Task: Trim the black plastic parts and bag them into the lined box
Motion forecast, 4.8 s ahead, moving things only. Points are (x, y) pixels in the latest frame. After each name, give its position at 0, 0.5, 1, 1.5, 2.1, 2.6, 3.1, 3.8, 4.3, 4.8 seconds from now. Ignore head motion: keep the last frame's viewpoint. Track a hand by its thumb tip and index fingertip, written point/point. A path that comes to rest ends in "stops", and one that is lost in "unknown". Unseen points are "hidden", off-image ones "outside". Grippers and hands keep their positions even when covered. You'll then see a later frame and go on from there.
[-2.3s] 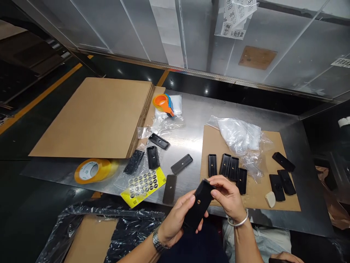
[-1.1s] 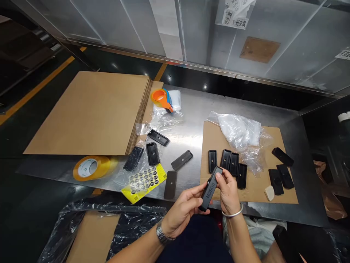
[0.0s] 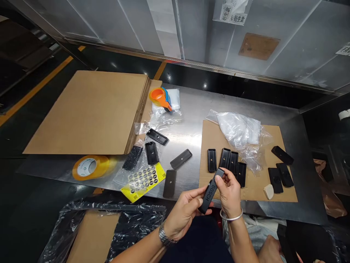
black plastic shell: (211, 191) (210, 191) (208, 186) (188, 179) (186, 177) stops
black plastic shell: (181, 159) (181, 159) (181, 159) (181, 159) (182, 158) (190, 175) (200, 191) (203, 180) (208, 185) (206, 195)
left hand: (206, 199)/(212, 187) (205, 194)/(212, 188) (204, 206)/(207, 185) (185, 186)/(186, 176) (179, 188)/(183, 175) (185, 166)/(198, 173) (198, 179)/(209, 189) (203, 184)/(205, 171) (205, 190)/(211, 178) (202, 187)/(207, 197)
right hand: (217, 176)/(219, 170) (216, 176)/(218, 170) (214, 171)/(211, 169) (188, 169)/(194, 167) (194, 153)/(193, 153) (205, 165)/(205, 167) (217, 177)/(215, 174) (210, 174)/(213, 164) (216, 173)/(216, 165) (202, 194)/(210, 167)

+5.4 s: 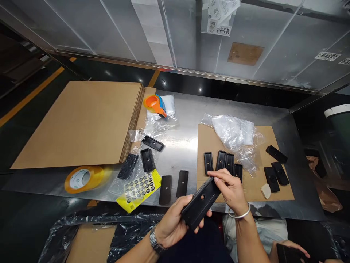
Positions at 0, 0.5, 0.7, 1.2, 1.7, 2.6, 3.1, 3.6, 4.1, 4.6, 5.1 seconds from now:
black plastic shell: (201, 202) (211, 191) (212, 192) (211, 193) (212, 197) (207, 197) (183, 163) (179, 158) stops
small clear plastic bag: hidden hidden hidden hidden hidden hidden hidden hidden hidden (233, 159) (238, 167)
left hand: (194, 194)/(207, 200) (203, 203)/(204, 185) (202, 202)/(209, 190) (205, 208)/(211, 189) (205, 214)/(217, 198) (203, 201)/(212, 199) (181, 168)/(181, 162) unknown
right hand: (217, 178)/(210, 173) (220, 176)/(215, 169) (222, 177)/(214, 169) (219, 175)/(217, 171) (215, 177)/(217, 172) (208, 179)/(212, 173) (218, 163)/(216, 160) (243, 138)/(245, 137) (250, 144)/(248, 144) (238, 167)/(237, 162) (236, 171)/(236, 175)

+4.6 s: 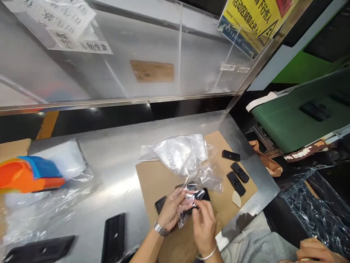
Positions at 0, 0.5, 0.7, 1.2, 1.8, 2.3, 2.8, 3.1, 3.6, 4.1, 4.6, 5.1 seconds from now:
black plastic shell: (203, 197) (203, 197) (203, 197) (203, 197) (197, 244) (199, 236) (197, 237) (197, 243) (194, 239) outside (172, 251) (174, 247)
small clear plastic bag: (189, 199) (196, 203) (203, 208) (193, 208) (186, 194) (184, 201) (187, 202) (186, 211) (193, 233) outside (172, 247) (176, 243)
left hand: (188, 192)/(188, 192) (184, 212)/(181, 206) (192, 221)/(190, 228) (180, 225)/(185, 216) (186, 211)/(186, 208) (189, 228)/(189, 227) (187, 239)/(189, 236) (188, 249)/(190, 242) outside outside (166, 261)/(162, 247) (174, 255)/(170, 237)
right hand: (196, 208)/(195, 198) (196, 216)/(198, 219) (193, 225)/(195, 229) (193, 231)/(191, 229) (211, 242)/(208, 243) (209, 243)/(207, 244) (207, 246)/(205, 241) (204, 250)/(201, 248) (204, 254)/outside outside (228, 236)/(222, 230) (258, 202)/(254, 195)

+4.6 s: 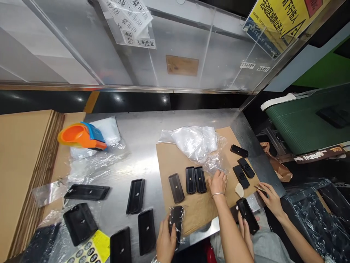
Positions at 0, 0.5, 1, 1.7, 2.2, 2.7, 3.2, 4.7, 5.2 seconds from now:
black plastic shell: (200, 180) (200, 180) (200, 180) (200, 180) (200, 180) (200, 180) (200, 180) (200, 180) (201, 198)
small clear plastic bag: (176, 221) (181, 215) (175, 220) stops
small clear plastic bag: hidden hidden hidden (210, 163) (213, 164) (217, 164) (223, 172) (187, 183) (181, 180)
left hand: (173, 225)/(170, 214) (181, 217)/(179, 204) (192, 202)/(195, 198) (207, 157)/(207, 154) (214, 152)/(214, 153) (211, 146)/(212, 149) (218, 162)/(219, 166) (180, 195)/(185, 191) (180, 186)/(183, 182)
right hand: (228, 217)/(223, 210) (261, 196)/(258, 190) (212, 145)/(213, 143) (210, 152)/(209, 153) (214, 152)/(211, 154) (243, 192)/(242, 190) (222, 186)/(215, 184) (200, 192)/(198, 192) (206, 202)/(203, 205)

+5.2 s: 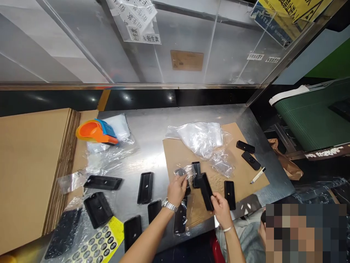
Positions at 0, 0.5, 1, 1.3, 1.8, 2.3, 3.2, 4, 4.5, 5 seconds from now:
black plastic shell: (206, 191) (197, 198) (193, 192) (201, 205) (200, 216) (196, 211) stops
small clear plastic bag: (187, 174) (186, 174) (189, 189) (201, 202) (200, 216) (197, 211) stops
small clear plastic bag: hidden hidden hidden hidden hidden hidden hidden (216, 153) (212, 153) (194, 170)
left hand: (186, 179)/(189, 175) (189, 188)/(193, 184) (200, 203)/(203, 199) (197, 199)/(202, 197) (201, 218)/(198, 209) (194, 230)/(192, 209) (191, 187)/(193, 182) (197, 170)/(199, 168) (210, 156)/(213, 158) (192, 166)/(191, 172)
right hand: (211, 195)/(209, 199) (204, 200)/(203, 205) (204, 197)/(205, 194) (210, 202)/(206, 205) (207, 229)/(201, 228) (261, 199)/(260, 191) (218, 142)/(218, 143) (216, 142)/(218, 143) (216, 156)/(214, 160) (207, 176)/(208, 170)

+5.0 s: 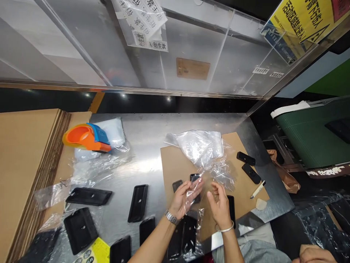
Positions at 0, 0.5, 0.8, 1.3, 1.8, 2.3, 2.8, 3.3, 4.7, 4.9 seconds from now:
black plastic shell: (195, 186) (195, 186) (195, 186) (195, 186) (195, 187) (197, 202) (194, 207) (189, 199) (200, 192) (201, 192)
small clear plastic bag: (195, 188) (193, 199) (204, 195) (195, 192) (178, 195) (179, 188) (183, 187) (187, 197) (200, 193) (201, 193)
left hand: (193, 184)/(191, 190) (182, 189)/(181, 193) (197, 207)/(194, 210) (188, 206)/(190, 196) (172, 192)/(174, 187) (177, 194)/(179, 190) (184, 198)/(186, 196) (197, 212)/(199, 208) (194, 208)/(200, 206) (196, 195)/(200, 194)
right hand: (208, 194)/(209, 186) (204, 200)/(206, 202) (193, 211)/(196, 213) (194, 207)/(193, 209) (200, 195)/(200, 196) (206, 212)/(204, 209) (203, 213)/(201, 216) (202, 209)/(202, 201) (216, 152)/(217, 154) (223, 154)/(221, 156)

